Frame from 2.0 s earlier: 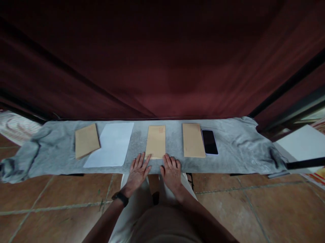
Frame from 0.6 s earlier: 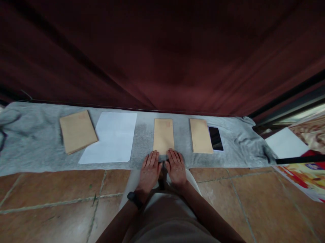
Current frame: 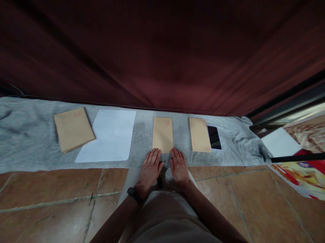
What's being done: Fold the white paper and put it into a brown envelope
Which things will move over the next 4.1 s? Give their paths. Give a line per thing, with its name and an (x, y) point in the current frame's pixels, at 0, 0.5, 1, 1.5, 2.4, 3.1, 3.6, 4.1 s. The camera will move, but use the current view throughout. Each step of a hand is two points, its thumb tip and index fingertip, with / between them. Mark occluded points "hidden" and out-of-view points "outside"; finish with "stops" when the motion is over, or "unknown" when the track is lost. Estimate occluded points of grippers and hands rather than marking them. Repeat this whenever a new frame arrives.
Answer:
right hand: (172, 161)/(171, 150) (162, 162)/(161, 152) (168, 161)/(169, 150) (170, 161)/(169, 150) (166, 161)/(166, 150) (171, 162)/(171, 151) (166, 162)/(165, 151) (168, 162)/(168, 151)

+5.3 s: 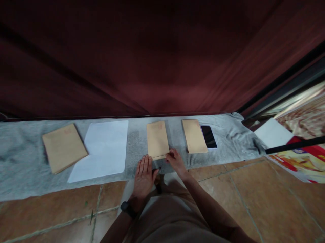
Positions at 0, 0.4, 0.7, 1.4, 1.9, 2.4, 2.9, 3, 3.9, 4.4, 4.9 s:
left hand: (157, 170)/(151, 157) (150, 163)/(144, 153) (155, 158)/(152, 155) (159, 159)/(156, 158) (156, 159)/(155, 157) (159, 160)/(158, 161) (159, 159)/(157, 159) (159, 159)/(156, 160) (154, 159)/(151, 157) (158, 169)/(163, 161) (161, 169)/(161, 160)
right hand: (167, 153)/(167, 152) (167, 155)/(167, 156) (168, 156)/(170, 158) (161, 159)/(161, 161) (166, 157)/(168, 159) (163, 158)/(164, 159) (164, 157)/(166, 157) (165, 157)/(168, 158) (168, 163)/(163, 158) (166, 167)/(160, 158) (165, 167)/(162, 158)

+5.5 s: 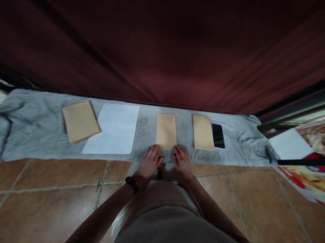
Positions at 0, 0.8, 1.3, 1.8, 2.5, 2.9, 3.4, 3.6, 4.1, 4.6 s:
brown envelope: (166, 131) (166, 131) (166, 131) (166, 131) (166, 131) (167, 131) (178, 125) (179, 121) (171, 135) (193, 128)
left hand: (161, 158)/(162, 148) (161, 158)/(161, 148) (161, 154)/(162, 146) (161, 155)/(162, 146) (160, 149)/(158, 138) (163, 148)/(163, 143) (172, 147)/(169, 141) (175, 149)/(173, 144) (174, 153)/(171, 150) (190, 149)/(188, 144)
right hand: (175, 157)/(173, 147) (169, 158)/(169, 148) (170, 158)/(169, 147) (170, 158)/(169, 148) (169, 158)/(169, 147) (170, 155)/(169, 145) (186, 144)/(183, 143) (186, 144)/(187, 145) (182, 151)/(183, 151) (204, 145)/(201, 147)

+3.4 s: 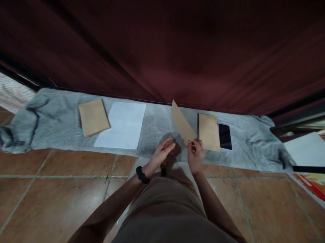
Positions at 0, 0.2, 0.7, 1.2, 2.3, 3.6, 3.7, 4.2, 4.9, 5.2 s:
brown envelope: (183, 124) (184, 120) (176, 133) (198, 127) (208, 131) stops
white paper sheet: (123, 125) (123, 125) (123, 125) (123, 125) (123, 125) (123, 125) (123, 125) (122, 125) (128, 127) (165, 129)
left hand: (176, 144)/(174, 139) (178, 146)/(177, 141) (178, 151)/(176, 147) (194, 147)/(192, 143) (202, 146)/(199, 134) (154, 139)/(146, 129) (143, 142)/(133, 133) (132, 146)/(131, 142) (141, 142)/(144, 140) (174, 150)/(179, 151)
right hand: (190, 143)/(187, 141) (190, 142)/(191, 143) (186, 149)/(187, 149) (208, 145)/(206, 146) (220, 147)/(219, 146) (206, 147)/(206, 143) (194, 145)/(193, 142) (168, 146)/(164, 145) (170, 144)/(167, 142) (182, 140)/(177, 141)

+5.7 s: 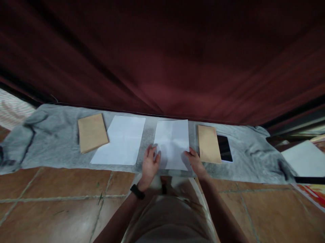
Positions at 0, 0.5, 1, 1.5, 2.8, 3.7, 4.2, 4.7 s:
left hand: (158, 155)/(158, 148) (164, 155)/(165, 147) (176, 152)/(179, 144) (172, 155)/(172, 145) (155, 169)/(160, 167) (156, 146)/(156, 149) (156, 144)/(154, 144) (156, 141)/(154, 142)
right hand: (184, 151)/(182, 152) (187, 154)/(187, 148) (180, 151)/(179, 143) (179, 155)/(180, 146) (190, 172)/(182, 165) (187, 149)/(184, 152) (186, 148)/(185, 150) (185, 145)/(187, 148)

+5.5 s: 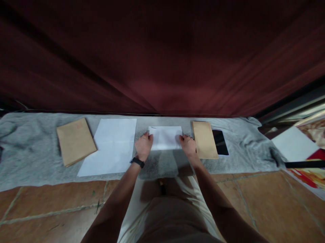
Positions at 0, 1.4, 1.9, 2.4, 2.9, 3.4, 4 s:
left hand: (151, 136)/(148, 138) (152, 134)/(147, 135) (151, 135)/(149, 133) (165, 143)/(165, 136) (163, 145)/(165, 136) (165, 144)/(165, 135) (155, 142)/(150, 133)
right hand: (180, 138)/(183, 141) (180, 134)/(184, 135) (180, 134)/(183, 135) (181, 135)/(183, 135) (162, 142)/(160, 135) (168, 139)/(167, 132) (173, 139)/(173, 131)

